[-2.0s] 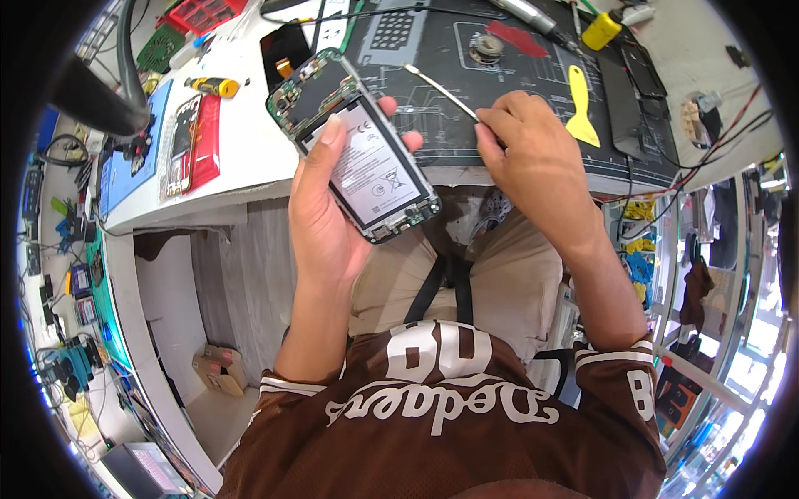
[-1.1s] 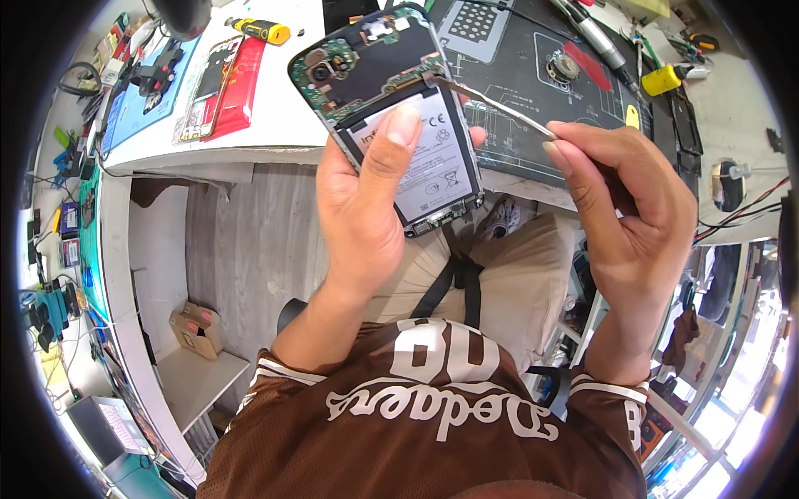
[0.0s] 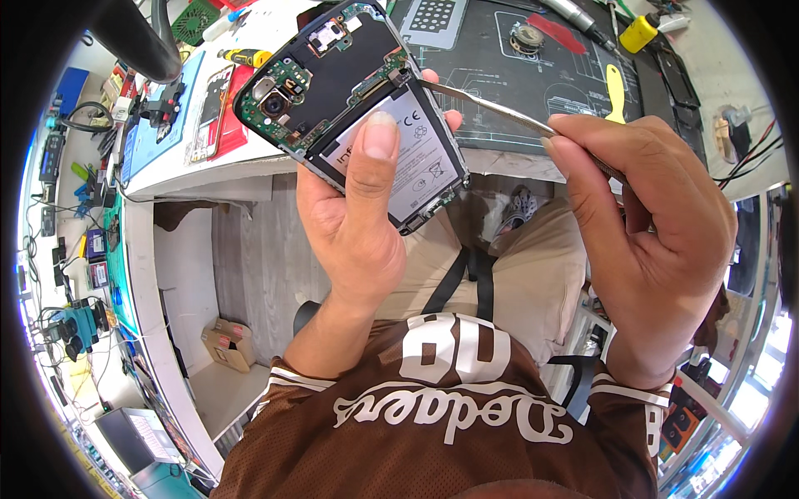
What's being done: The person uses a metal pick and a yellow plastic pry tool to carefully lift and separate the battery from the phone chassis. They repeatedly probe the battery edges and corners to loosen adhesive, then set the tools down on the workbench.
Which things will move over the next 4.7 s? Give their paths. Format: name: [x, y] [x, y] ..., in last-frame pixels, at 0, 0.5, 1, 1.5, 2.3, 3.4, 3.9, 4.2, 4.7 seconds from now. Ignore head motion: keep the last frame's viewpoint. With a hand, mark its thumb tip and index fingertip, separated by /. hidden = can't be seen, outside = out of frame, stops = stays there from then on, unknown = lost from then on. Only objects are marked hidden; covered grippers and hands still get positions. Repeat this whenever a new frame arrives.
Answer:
opened smartphone with exposed battery: [365, 119] [387, 129] [423, 148] [427, 131] [412, 116] [439, 126] [440, 126] [439, 125] [447, 132]
metal pry pick: [559, 135] [557, 191] [637, 135] [596, 124] [591, 153] [613, 172] [619, 175] [605, 222] [618, 200]
left hand: [376, 121]/[392, 70] [408, 134]/[411, 89] [410, 119]/[446, 98] [423, 102]/[460, 81] [415, 126]/[454, 88] [381, 93]/[481, 110] [373, 102]/[492, 122] [404, 129]/[465, 103] [366, 112]/[497, 135]
right hand: [578, 149]/[577, 134] [614, 249]/[576, 209] [668, 230]/[620, 118] [641, 115]/[596, 94] [550, 137]/[534, 102] [562, 144]/[539, 125] [579, 156]/[554, 130] [557, 171]/[543, 143] [575, 181]/[557, 150]

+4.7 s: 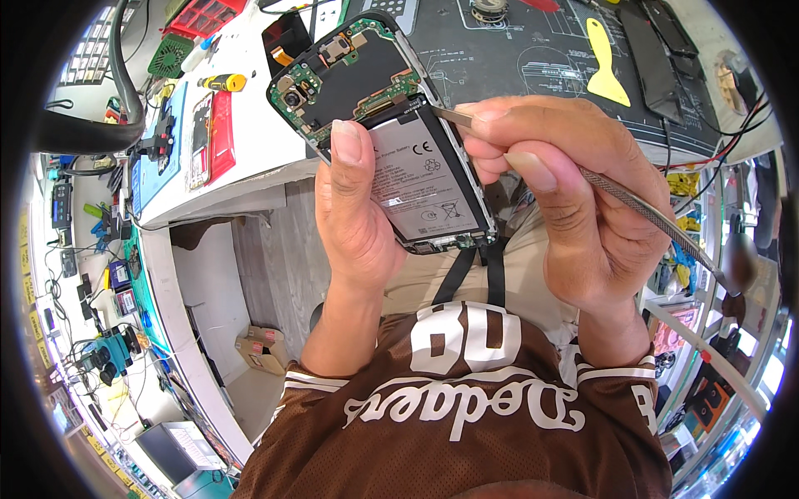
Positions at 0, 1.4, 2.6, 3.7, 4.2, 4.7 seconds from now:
opened smartphone with exposed battery: [385, 132] [377, 134] [381, 140] [370, 145] [367, 146] [349, 153]
metal pry pick: [589, 176] [578, 222] [585, 205] [576, 188] [573, 203] [567, 250]
left hand: [295, 134]/[448, 121] [329, 164]/[396, 89] [306, 139]/[393, 82] [298, 147]/[388, 98] [284, 157]/[384, 97] [274, 185]/[339, 91]
right hand: [529, 161]/[503, 128] [501, 169]/[481, 149] [503, 163]/[486, 140] [500, 174]/[473, 165] [498, 189]/[474, 173] [507, 217]/[484, 186]

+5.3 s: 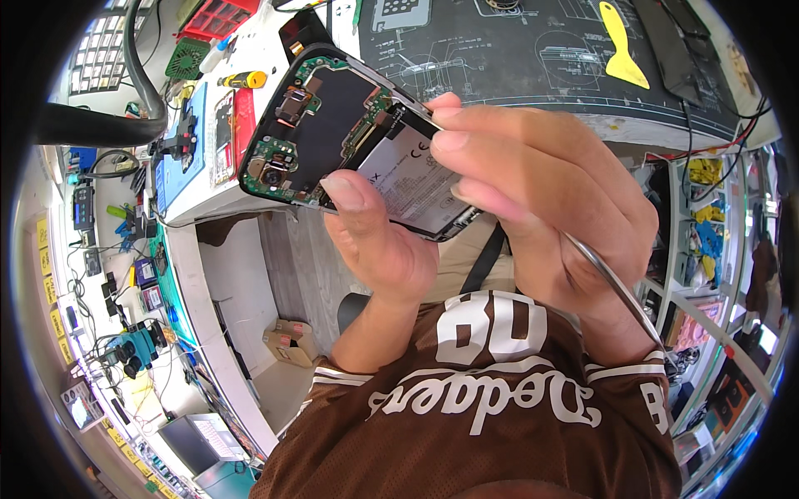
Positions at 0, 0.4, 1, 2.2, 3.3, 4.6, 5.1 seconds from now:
opened smartphone with exposed battery: [368, 150] [384, 153] [389, 138] [397, 145] [423, 136] [368, 145] [316, 195]
metal pry pick: [569, 238] [590, 182] [611, 156] [611, 145] [625, 125] [557, 74] [518, 16]
left hand: [314, 186]/[386, 99] [321, 192]/[384, 110] [308, 164]/[382, 101] [325, 154]/[444, 123] [359, 116]/[461, 115] [285, 129]/[381, 90] [281, 167]/[322, 119]
right hand: [489, 173]/[465, 160] [523, 173]/[495, 145] [544, 139]/[505, 116] [544, 132]/[509, 126] [533, 109]/[503, 102] [539, 100]/[574, 130] [528, 23]/[534, 15]

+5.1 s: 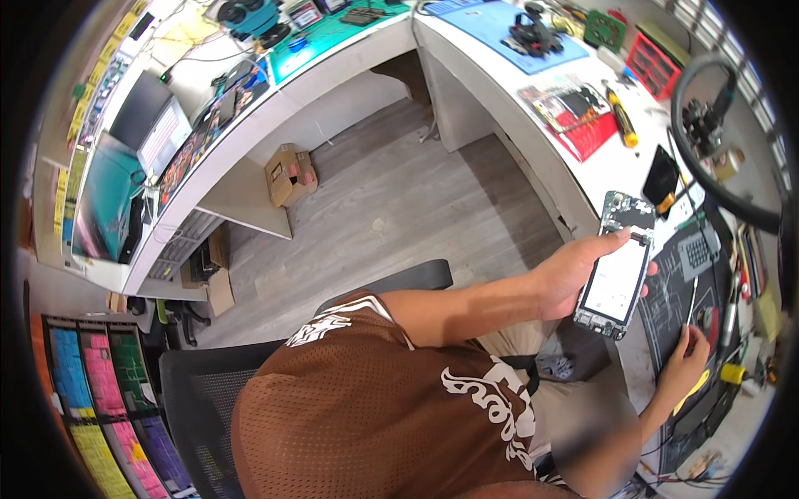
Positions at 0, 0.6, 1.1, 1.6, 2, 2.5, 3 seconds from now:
opened smartphone with exposed battery: [617, 266] [629, 266] [681, 283] [671, 271] stops
intact smartphone with black screen: hidden hidden hidden hidden hidden [232, 58] [617, 308]
left hand: [625, 226]/[650, 249] [506, 144]/[533, 145] [236, 84]/[234, 83] [246, 101]/[234, 102] [241, 90]/[235, 94] [240, 89]/[253, 85] [570, 360]/[599, 272]
right hand: [689, 330]/[693, 329] [619, 297]/[615, 277] [674, 299]/[673, 300] [672, 295]/[686, 302] [691, 304]/[695, 306] [654, 299]/[626, 277] [626, 348]/[621, 289]

